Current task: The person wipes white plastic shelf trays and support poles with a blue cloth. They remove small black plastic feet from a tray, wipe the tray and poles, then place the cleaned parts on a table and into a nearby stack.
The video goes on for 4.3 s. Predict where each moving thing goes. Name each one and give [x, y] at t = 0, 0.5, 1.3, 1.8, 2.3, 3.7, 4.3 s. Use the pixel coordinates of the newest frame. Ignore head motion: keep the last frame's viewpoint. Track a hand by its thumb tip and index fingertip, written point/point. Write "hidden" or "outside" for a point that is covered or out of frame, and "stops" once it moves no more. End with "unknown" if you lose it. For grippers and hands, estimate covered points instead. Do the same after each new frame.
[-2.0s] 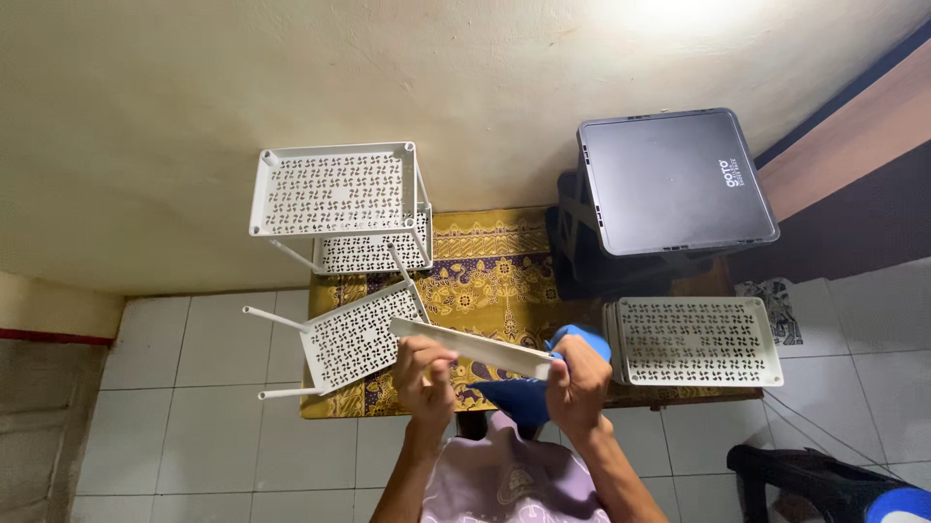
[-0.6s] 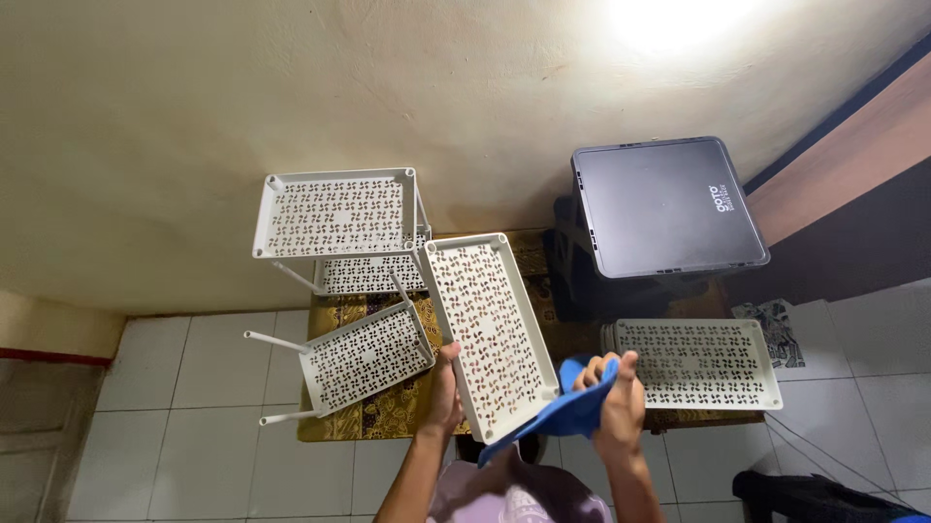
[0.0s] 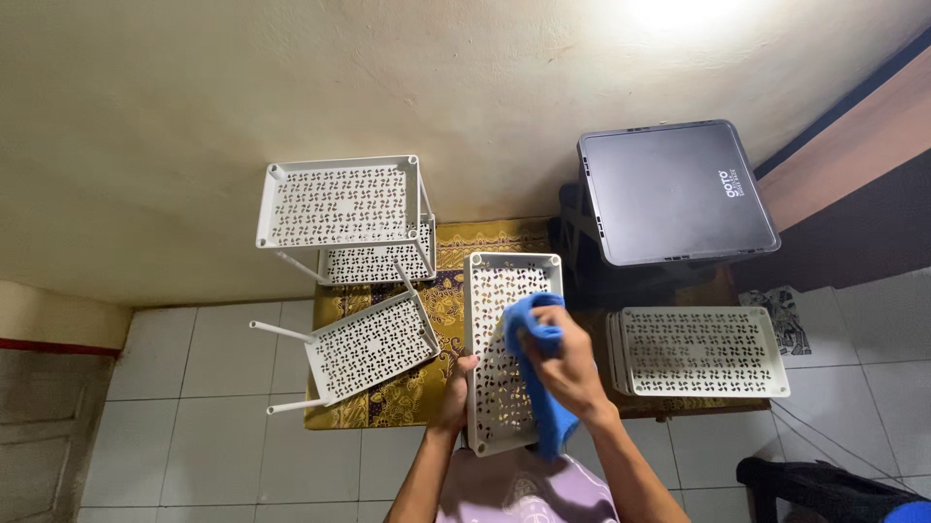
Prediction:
white perforated tray: [514, 349] [521, 358] [516, 361] [515, 351] [519, 336] [483, 307] [484, 309]
blue cloth: [538, 363] [545, 360] [537, 355] [537, 374] [531, 365] [533, 397] [532, 397]
left hand: [471, 358]/[503, 357] [477, 358]/[512, 353] [470, 351]/[491, 334] [467, 339]/[490, 331] [471, 332]/[497, 315] [436, 310]/[452, 315] [438, 315]/[459, 322]
right hand: [519, 340]/[526, 330] [508, 375]/[509, 333] [491, 336]/[503, 301] [498, 367]/[495, 339] [504, 293]/[507, 288] [500, 385]/[510, 375] [497, 400]/[489, 393]

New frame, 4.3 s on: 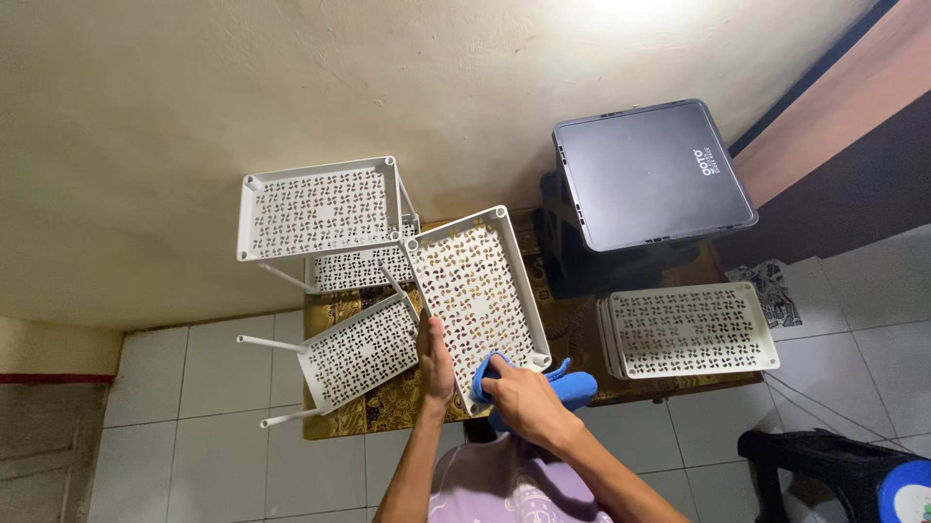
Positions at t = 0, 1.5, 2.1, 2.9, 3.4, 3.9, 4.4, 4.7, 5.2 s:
white perforated tray: [477, 308] [483, 330] [505, 356] [485, 342] [483, 330] [490, 329] [496, 328] [513, 348] [513, 344]
blue cloth: [531, 392] [548, 397] [571, 356] [560, 387] [537, 383] [539, 379] [529, 381] [541, 374] [525, 375]
left hand: [431, 318]/[453, 323] [439, 345]/[450, 321] [457, 354]/[464, 373] [438, 346]/[451, 362] [464, 345]/[442, 307] [464, 338]/[456, 316] [464, 337]/[452, 296] [484, 352]/[474, 307] [489, 344]/[479, 304]
right hand: [496, 399]/[488, 392] [528, 345]/[534, 342] [501, 325]/[507, 274] [508, 386]/[528, 346] [507, 362]/[518, 323] [503, 347]/[518, 308] [516, 353]/[527, 309] [525, 318]/[532, 270] [514, 319]/[502, 270]

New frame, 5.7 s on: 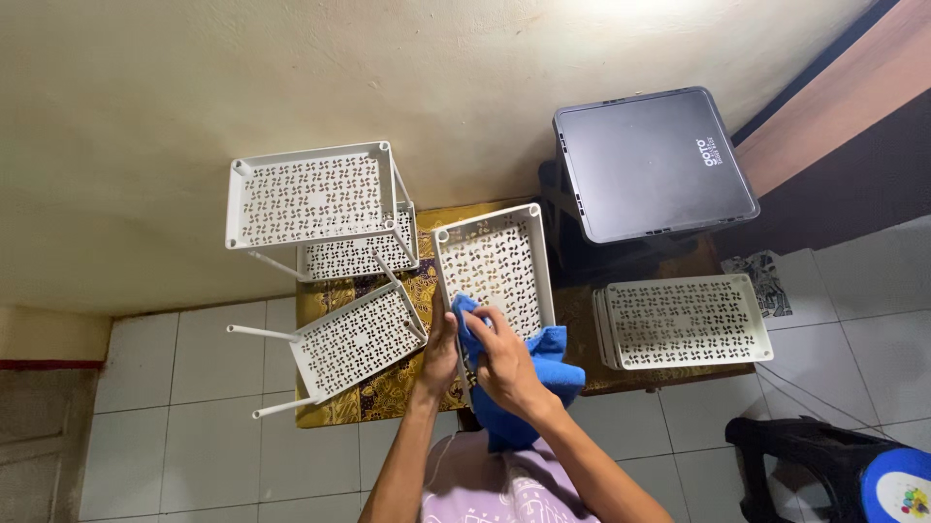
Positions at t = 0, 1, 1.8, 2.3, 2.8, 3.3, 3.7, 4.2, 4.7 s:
white perforated tray: [498, 302] [488, 293] [478, 307] [504, 339] [507, 340] [480, 297] [486, 311] [518, 337] [496, 332]
blue cloth: [521, 378] [532, 422] [540, 414] [544, 373] [533, 389] [546, 413] [577, 408] [552, 379] [543, 373]
left hand: [447, 316]/[454, 278] [448, 309]/[443, 288] [446, 320]/[438, 292] [479, 345]/[464, 307] [470, 339]/[460, 307] [436, 303]/[424, 278] [445, 308]/[428, 279] [471, 323]/[462, 294] [450, 320]/[440, 292]
right hand: [491, 358]/[463, 314] [508, 385]/[482, 371] [525, 363]/[508, 353] [544, 318]/[534, 286] [488, 342]/[474, 319] [492, 400]/[470, 385] [530, 387]/[524, 377] [501, 336]/[490, 306] [495, 344]/[495, 323]

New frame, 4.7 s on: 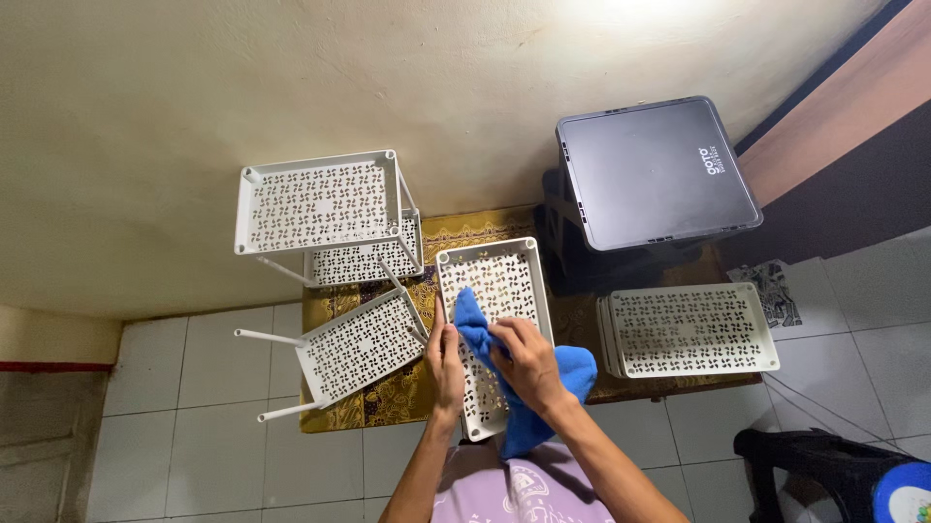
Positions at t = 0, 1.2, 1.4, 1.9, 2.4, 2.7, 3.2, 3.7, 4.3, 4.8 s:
white perforated tray: [495, 337] [471, 341] [486, 355] [489, 359] [528, 356] [620, 346] [690, 318] [681, 321] stops
blue cloth: [535, 378] [517, 311] stops
left hand: [448, 324]/[439, 296] [417, 333]/[401, 308] [438, 334]/[425, 321] [449, 341]/[453, 324] [440, 343]/[454, 340] [489, 379]/[492, 356] [493, 394]/[498, 361] [474, 412]/[483, 378] [472, 406]/[481, 381] [417, 381]/[422, 374]
right hand: [493, 349]/[493, 328] [546, 331]/[536, 322] [558, 352]/[542, 342] [537, 378]/[536, 361] [555, 397]/[558, 383] [626, 392]/[632, 385] [686, 362]/[694, 350] [685, 358]/[720, 355] [703, 383]/[734, 385] [451, 375]/[447, 361]

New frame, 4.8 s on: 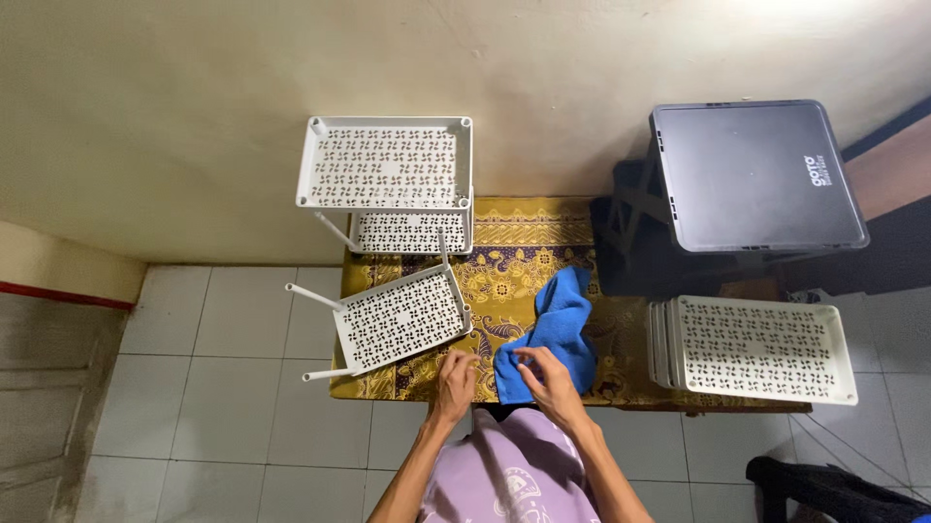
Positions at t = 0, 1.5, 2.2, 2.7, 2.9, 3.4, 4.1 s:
blue cloth: [553, 341] [553, 341] [553, 341] [553, 341] [553, 341] [553, 341] [575, 369]
white tray with upright poles: [402, 318] [459, 317] stops
white support pole: [465, 320] [520, 342] [520, 339] [559, 309] [561, 304] [516, 351] [533, 342]
left hand: [474, 365]/[479, 359] [510, 357]/[513, 328] [504, 353]/[517, 329] [519, 360]/[522, 340] [517, 365]/[520, 352] [513, 315]/[522, 310] [537, 344]/[539, 331]
right hand: [522, 366]/[518, 350] [521, 355]/[519, 337] [521, 348]/[519, 342] [560, 343]/[556, 339] [555, 342]/[553, 335] [531, 398]/[529, 387] [600, 348]/[588, 338]

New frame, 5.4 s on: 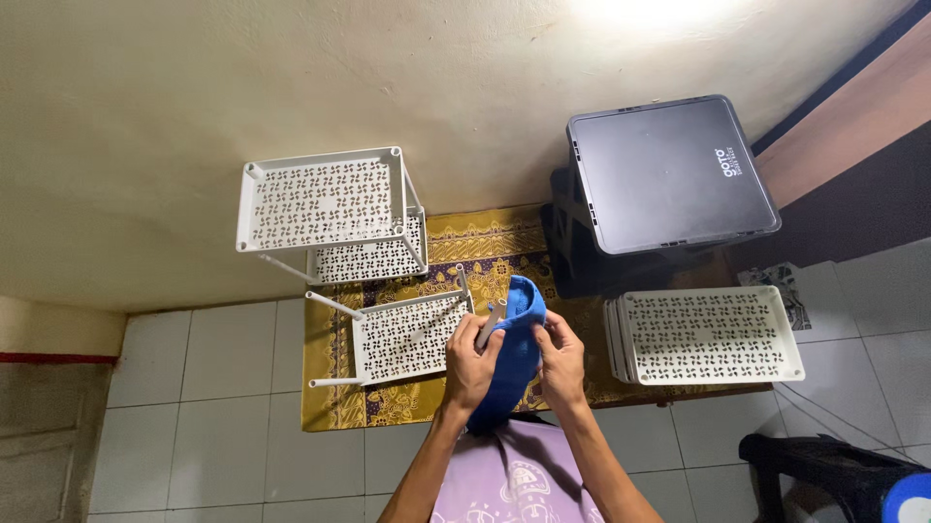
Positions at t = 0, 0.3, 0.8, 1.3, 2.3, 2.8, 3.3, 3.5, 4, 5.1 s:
blue cloth: [514, 346] [531, 344] [544, 378] [539, 352] [551, 366] [530, 376] [521, 390] [521, 395] [530, 382] [524, 369]
white support pole: [487, 328] [491, 338] [488, 318] [526, 341] [495, 408] [539, 415] [550, 433] [554, 424] [479, 352] [555, 334]
left hand: [503, 331]/[495, 324] [510, 338]/[502, 338] [505, 328]/[505, 315] [520, 351]/[521, 343] [503, 373]/[491, 369] [527, 379]/[510, 382] [525, 362]/[524, 348] [516, 355]/[512, 347] [425, 316]/[437, 314] [484, 370]/[477, 366]
right hand: [532, 326]/[531, 311] [545, 352]/[559, 318] [583, 374]/[552, 353] [570, 342]/[543, 325] [583, 346]/[571, 335] [531, 358]/[519, 353] [529, 369]/[514, 351] [520, 372]/[506, 360] [518, 389]/[520, 379] [544, 355]/[537, 324]

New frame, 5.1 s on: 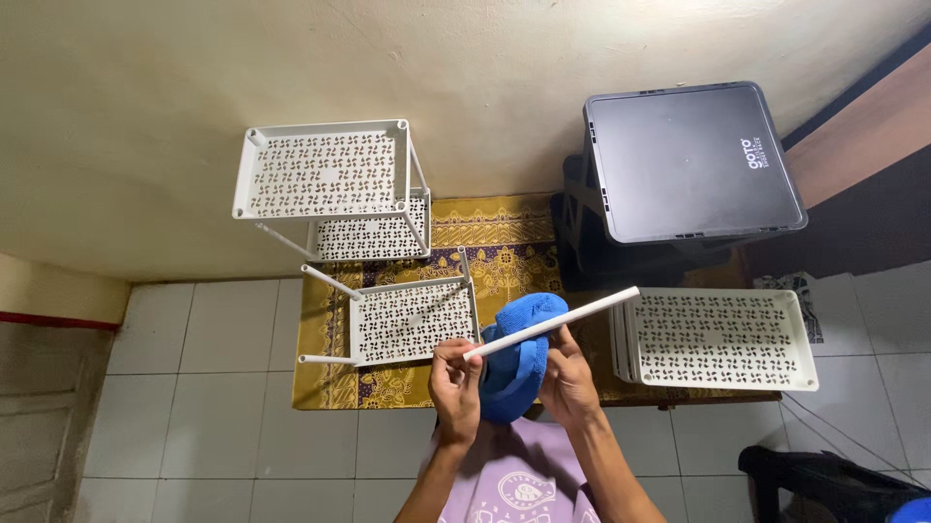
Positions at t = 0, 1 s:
blue cloth: [518, 356] [536, 350]
left hand: [476, 354]/[470, 350] [510, 386]/[513, 384]
right hand: [540, 343]/[535, 311] [552, 325]/[550, 303]

